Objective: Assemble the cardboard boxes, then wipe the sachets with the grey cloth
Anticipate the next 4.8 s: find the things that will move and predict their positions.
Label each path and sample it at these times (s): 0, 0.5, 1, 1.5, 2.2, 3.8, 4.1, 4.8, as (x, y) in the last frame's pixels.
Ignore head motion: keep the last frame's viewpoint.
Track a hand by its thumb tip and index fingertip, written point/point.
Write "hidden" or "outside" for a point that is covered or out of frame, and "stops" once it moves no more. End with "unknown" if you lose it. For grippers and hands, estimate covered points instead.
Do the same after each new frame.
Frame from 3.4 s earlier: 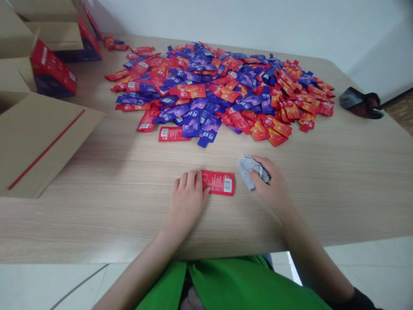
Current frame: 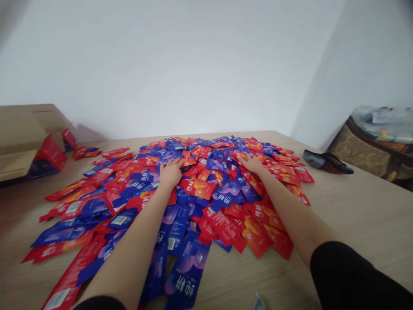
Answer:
grey cloth: (259, 302) (259, 302) (259, 302) (259, 302) outside (201, 271) (193, 271) (207, 263)
red sachet: hidden (194, 163) (198, 164) (193, 227) outside hidden hidden outside
left hand: (179, 168)/(185, 162) (179, 169)/(185, 161) (183, 169)/(185, 160) (187, 261)/(180, 254) outside unknown
right hand: (239, 162)/(242, 157) (194, 170)/(201, 155) (213, 158)/(206, 159) (212, 238)/(201, 224) outside outside outside outside

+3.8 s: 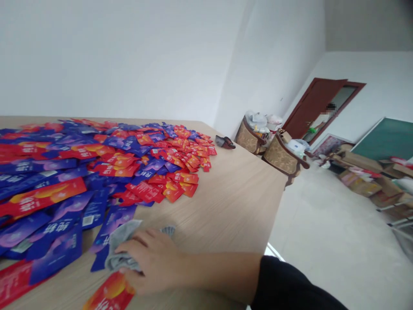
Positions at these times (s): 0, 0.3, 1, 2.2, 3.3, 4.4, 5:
grey cloth: (128, 245) (119, 251) (136, 237) (160, 233) (200, 213) (177, 233) (175, 227)
red sachet: hidden hidden (99, 301) (159, 225) (155, 243) (142, 271) (140, 274)
right hand: (116, 278)/(117, 250) (108, 299)/(104, 276) (120, 288)/(114, 274) (131, 268)/(124, 261) (170, 220)/(168, 213) (137, 260)/(139, 250) (132, 266)/(134, 255)

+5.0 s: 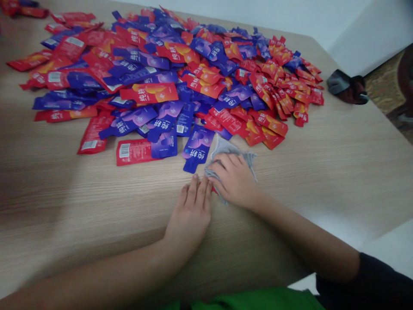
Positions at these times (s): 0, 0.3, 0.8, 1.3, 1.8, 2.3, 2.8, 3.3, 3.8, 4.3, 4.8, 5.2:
grey cloth: (230, 162) (260, 156) (258, 166) (259, 168) (262, 173) (245, 188) (256, 181) (262, 179) (257, 169) (259, 174) (255, 172) (225, 168)
red sachet: (214, 188) (229, 176) (227, 171) (233, 178) (231, 201) (225, 191) (230, 190) (220, 193) (219, 199) (233, 186) (226, 185) (224, 185)
left hand: (204, 203)/(210, 185) (203, 202)/(210, 183) (205, 201)/(210, 181) (231, 176)/(247, 174) (228, 192)/(217, 177) (222, 185)/(210, 160) (218, 199)/(226, 183) (215, 182)/(213, 170) (201, 190)/(201, 190) (225, 200)/(217, 169) (222, 209)/(208, 178) (217, 206)/(206, 181)
right hand: (208, 179)/(209, 171) (250, 157)/(245, 155) (243, 169)/(243, 165) (258, 162)/(259, 161) (262, 167)/(261, 164) (234, 195)/(233, 192) (254, 174)/(255, 174) (263, 171)/(263, 170) (251, 169)/(249, 164) (257, 169)/(256, 166) (259, 163)/(257, 160) (211, 181)/(208, 168)

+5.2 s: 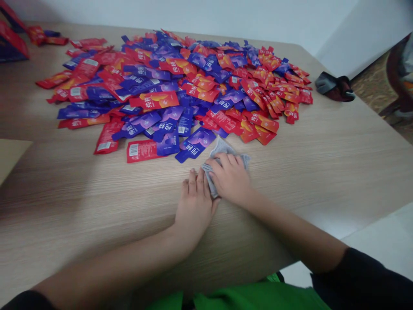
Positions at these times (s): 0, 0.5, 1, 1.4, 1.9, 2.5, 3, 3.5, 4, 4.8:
grey cloth: (223, 164) (235, 158) (252, 157) (223, 163) (225, 159) (257, 163) (256, 170) stops
red sachet: (221, 177) (219, 177) (224, 175) (247, 173) (214, 181) (229, 173) (227, 154) (191, 32) hidden hidden
left hand: (216, 197)/(205, 175) (216, 196)/(209, 173) (214, 196)/(208, 173) (214, 195)/(207, 177) (213, 194)/(209, 174) (222, 188)/(210, 171) (216, 159)/(219, 155) (181, 35)/(182, 29) (182, 70)/(180, 63) (209, 63)/(210, 43)
right hand: (209, 173)/(206, 163) (233, 158)/(226, 152) (245, 161)/(240, 156) (210, 172)/(207, 167) (222, 168)/(216, 160) (250, 173)/(251, 155) (235, 156)/(232, 154) (205, 42)/(194, 29) (203, 63)/(208, 52) (228, 33)/(219, 31)

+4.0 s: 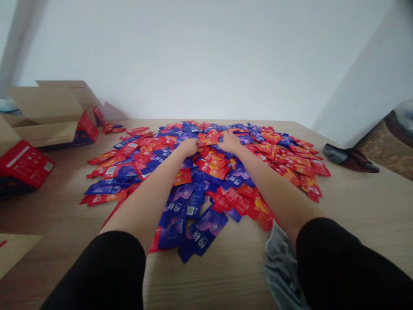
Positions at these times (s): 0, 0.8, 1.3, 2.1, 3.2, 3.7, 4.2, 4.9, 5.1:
grey cloth: (283, 269) (283, 269) (283, 269) (293, 272) (269, 253) (281, 250) (257, 252) (272, 263) (279, 255)
purple sachet: hidden (228, 136) (226, 157) (248, 289) (247, 291) (248, 291) (238, 286) (242, 280) (249, 281)
left hand: (200, 149)/(199, 143) (223, 146)/(223, 132) (214, 160)/(211, 165) outside/(220, 306) outside/(227, 290) outside/(227, 288) stops
right hand: (218, 144)/(222, 135) (236, 130)/(230, 128) (248, 149)/(236, 149) (297, 302)/(272, 271) (268, 269)/(259, 256) (286, 272)/(271, 256) (257, 278)/(249, 261) (272, 288)/(264, 273) (280, 265)/(270, 251)

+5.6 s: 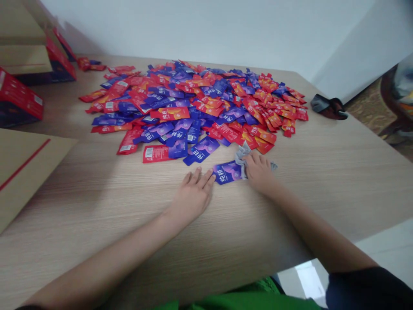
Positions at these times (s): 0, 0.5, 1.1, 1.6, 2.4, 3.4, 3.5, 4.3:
grey cloth: (248, 158) (257, 160) (252, 158) (223, 157) (232, 161) (249, 166) (230, 170) (234, 165)
purple sachet: (228, 172) (231, 169) (230, 172) (232, 177) (231, 177) (231, 175) (253, 179) hidden
left hand: (207, 191)/(215, 176) (224, 179)/(218, 164) (228, 197)/(226, 178) (227, 197)/(224, 191) (226, 191)/(223, 183) (219, 186)/(220, 173) stops
right hand: (246, 165)/(242, 159) (258, 159)/(255, 153) (250, 155)/(248, 150) (226, 162)/(217, 163) (233, 160)/(223, 156) (248, 168)/(244, 156) (228, 174)/(222, 161) (230, 171)/(224, 160)

